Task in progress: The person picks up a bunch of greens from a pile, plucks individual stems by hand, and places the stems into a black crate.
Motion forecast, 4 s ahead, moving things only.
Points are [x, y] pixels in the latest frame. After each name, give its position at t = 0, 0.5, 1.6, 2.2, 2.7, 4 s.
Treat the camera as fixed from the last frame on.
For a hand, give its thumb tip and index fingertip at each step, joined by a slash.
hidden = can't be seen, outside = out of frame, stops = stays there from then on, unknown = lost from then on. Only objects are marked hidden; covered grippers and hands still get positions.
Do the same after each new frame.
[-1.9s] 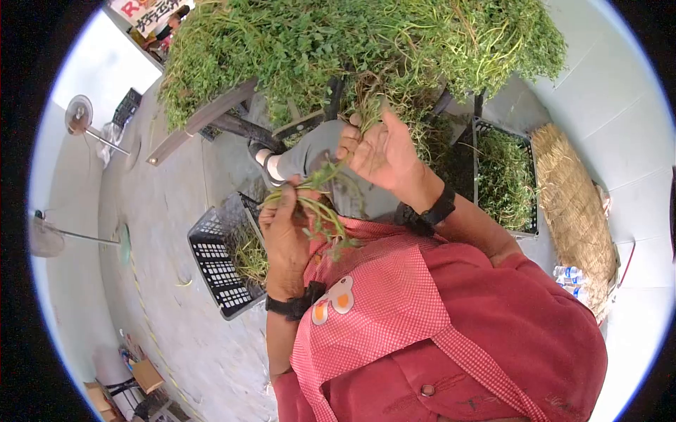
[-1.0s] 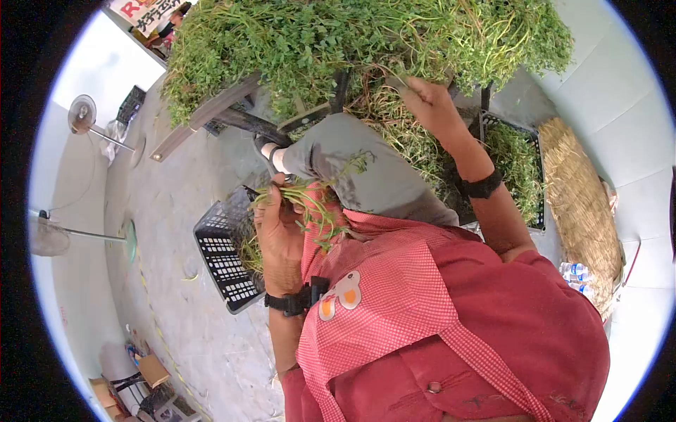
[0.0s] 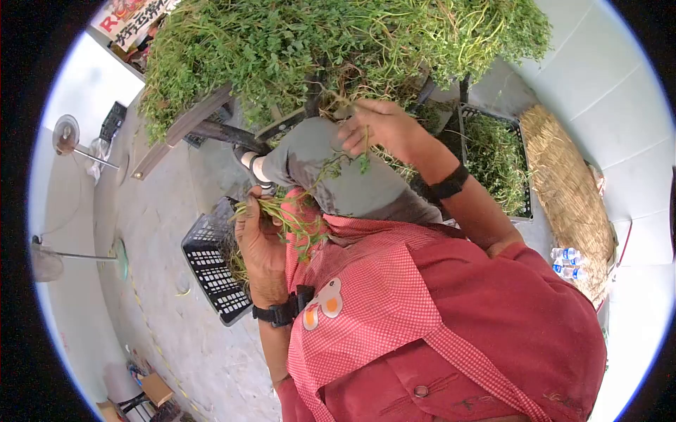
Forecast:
small bunch of green stems: [286, 217] [283, 216] [277, 201] [273, 200] [273, 196] [281, 197]
left hand: [252, 199]/[259, 190] [249, 197]/[256, 191] [241, 197]/[249, 187] [234, 198]/[242, 187] [239, 197]/[248, 186] [234, 200]/[245, 188]
right hand: [357, 107]/[347, 114] [320, 181]/[307, 164] [299, 199]/[304, 197] [345, 117]/[344, 125] [281, 208]/[281, 205] [306, 199]/[309, 206]

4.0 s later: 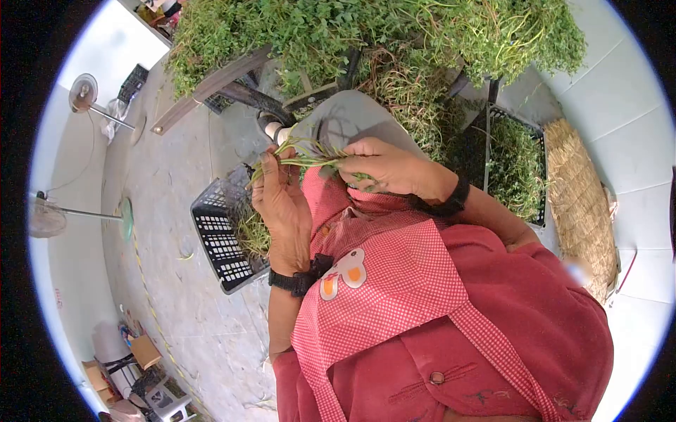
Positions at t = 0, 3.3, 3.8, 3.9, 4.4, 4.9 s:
left hand: [263, 158]/[276, 148] [222, 223]/[222, 220] [261, 221]/[262, 219] [275, 234]/[273, 229] [282, 238]/[286, 236] [283, 234]/[287, 231]
right hand: [339, 166]/[339, 175] [502, 92]/[496, 94] outside outside outside outside

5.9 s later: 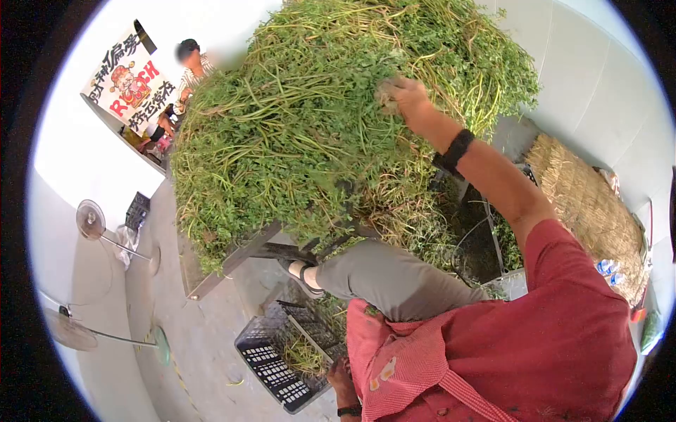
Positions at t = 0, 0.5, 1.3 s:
left hand: [341, 359]/[343, 357] [339, 359]/[342, 355] [346, 299]/[351, 297]
right hand: [382, 83]/[379, 84] [349, 134]/[355, 125] [403, 176]/[408, 180]

